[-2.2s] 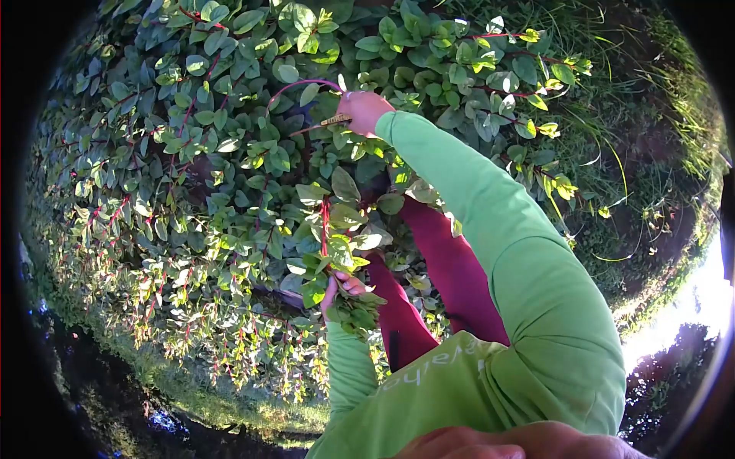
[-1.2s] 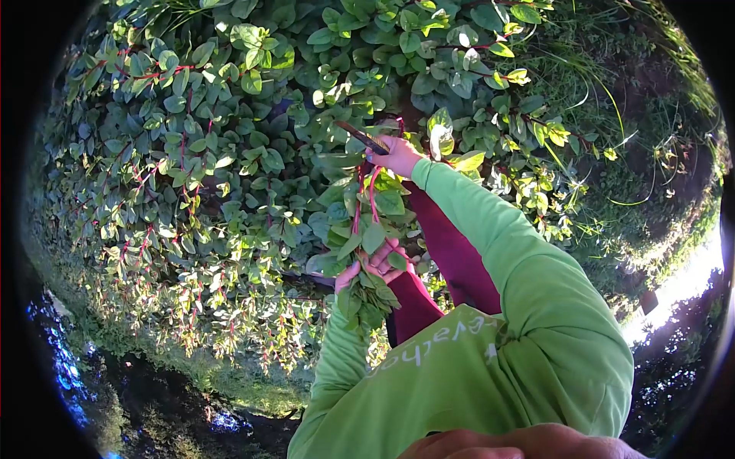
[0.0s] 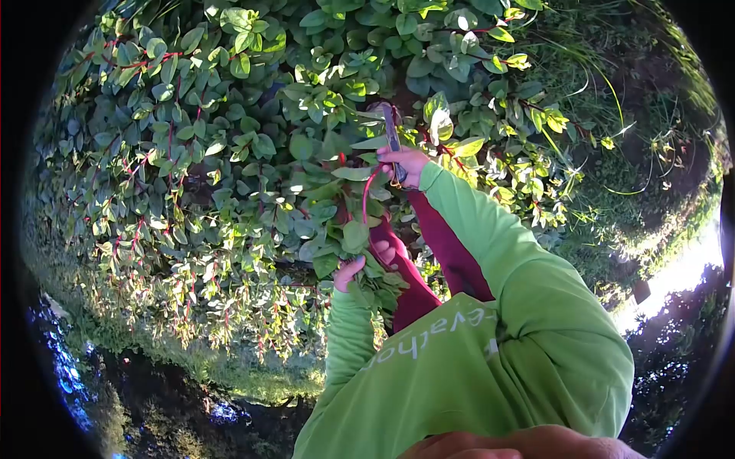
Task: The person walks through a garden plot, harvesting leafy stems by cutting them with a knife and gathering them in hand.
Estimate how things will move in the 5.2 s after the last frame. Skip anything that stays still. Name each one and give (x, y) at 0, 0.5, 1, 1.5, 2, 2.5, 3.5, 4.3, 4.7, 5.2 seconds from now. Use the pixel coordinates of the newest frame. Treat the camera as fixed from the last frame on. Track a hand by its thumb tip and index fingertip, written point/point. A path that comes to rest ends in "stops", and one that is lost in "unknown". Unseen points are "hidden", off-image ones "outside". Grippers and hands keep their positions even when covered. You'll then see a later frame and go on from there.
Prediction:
small knife with striped handle: (393, 140) (413, 59) outside (376, 60) (406, 14) outside (374, 11) (457, 95) (436, 57) (461, 55)
bunch of red-stemmed leafy greens: (349, 227) (348, 233) (333, 167) (339, 137) (327, 147) (323, 132) (324, 117) (392, 109) (385, 135) (369, 156)
left hand: (357, 257)/(367, 238) (355, 283)/(367, 264) (331, 193)/(340, 179) (344, 157)/(355, 158) (321, 193)/(334, 169) (309, 172)/(316, 163) (324, 145)/(334, 124) (400, 125)/(416, 120) (397, 164)/(409, 158) (372, 199)/(379, 198)
right hand: (383, 158)/(382, 153) (432, 156)/(427, 145) outside (378, 73)/(377, 60) (411, 18)/(401, 8) outside (385, 17)/(376, 9) (452, 101)/(458, 98) (444, 73)/(442, 61) (474, 61)/(465, 52)

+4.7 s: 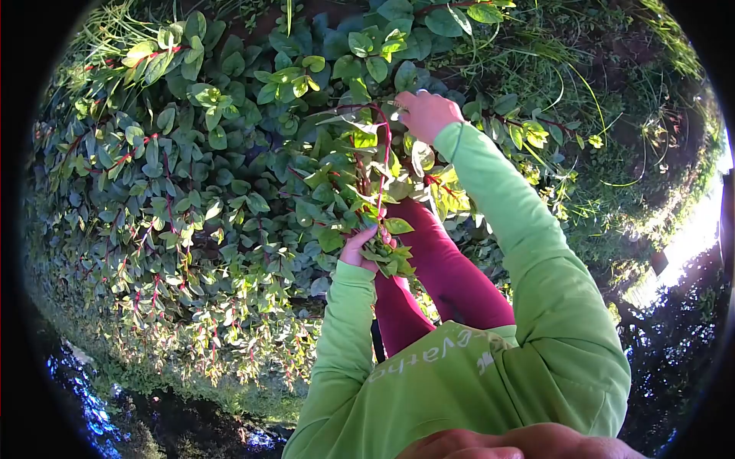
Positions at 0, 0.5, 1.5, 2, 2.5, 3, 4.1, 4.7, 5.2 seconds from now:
small knife with striped handle: (394, 108) (424, 90) (407, 198) (418, 190) (431, 181) (446, 171) hidden (364, 285) (349, 346)
bunch of red-stemmed leafy greens: (358, 197) (346, 220) (383, 176) (366, 191) (374, 175) (394, 155) (335, 303) (378, 347) (470, 306)
left hand: (373, 225)/(385, 215) (355, 261)/(362, 258) (398, 197)/(407, 196) (370, 214)/(377, 221) (372, 197)/(388, 196) (400, 174)/(411, 176) (351, 326)/(361, 330) (404, 345)/(399, 345) (481, 306)/(482, 301)
right hand: (403, 126)/(401, 110) (438, 94)/(428, 86) (422, 208)/(423, 195) (427, 139)/(422, 133) (475, 17)/(487, 0) (444, 171)/(443, 156) (513, 211)/(519, 199) (389, 291)/(383, 275) (302, 339)/(290, 329)

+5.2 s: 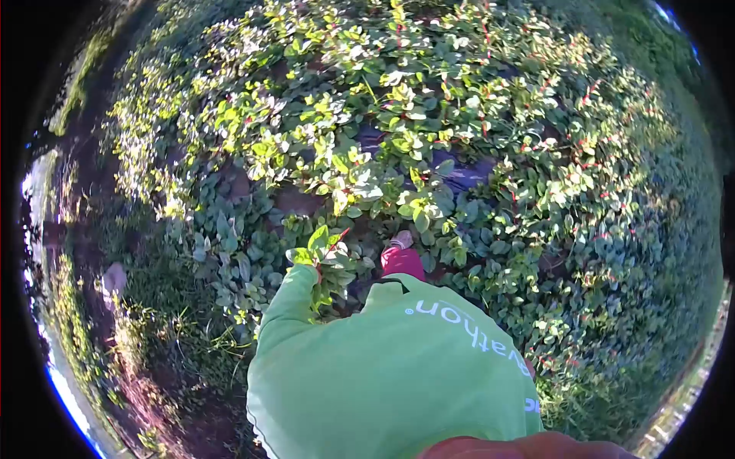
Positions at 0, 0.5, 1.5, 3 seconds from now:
small knife with striped handle: (491, 310) (507, 237) hidden (122, 129)
bunch of red-stemmed leafy greens: (325, 259) (281, 202) (189, 109) hidden
left hand: (318, 274)/(313, 269) (271, 223)/(267, 223) (188, 118)/(189, 121) (125, 191)/(127, 191)
right hand: (516, 360)/(518, 360) (510, 251)/(510, 251) (343, 116)/(345, 115) (124, 129)/(124, 128)

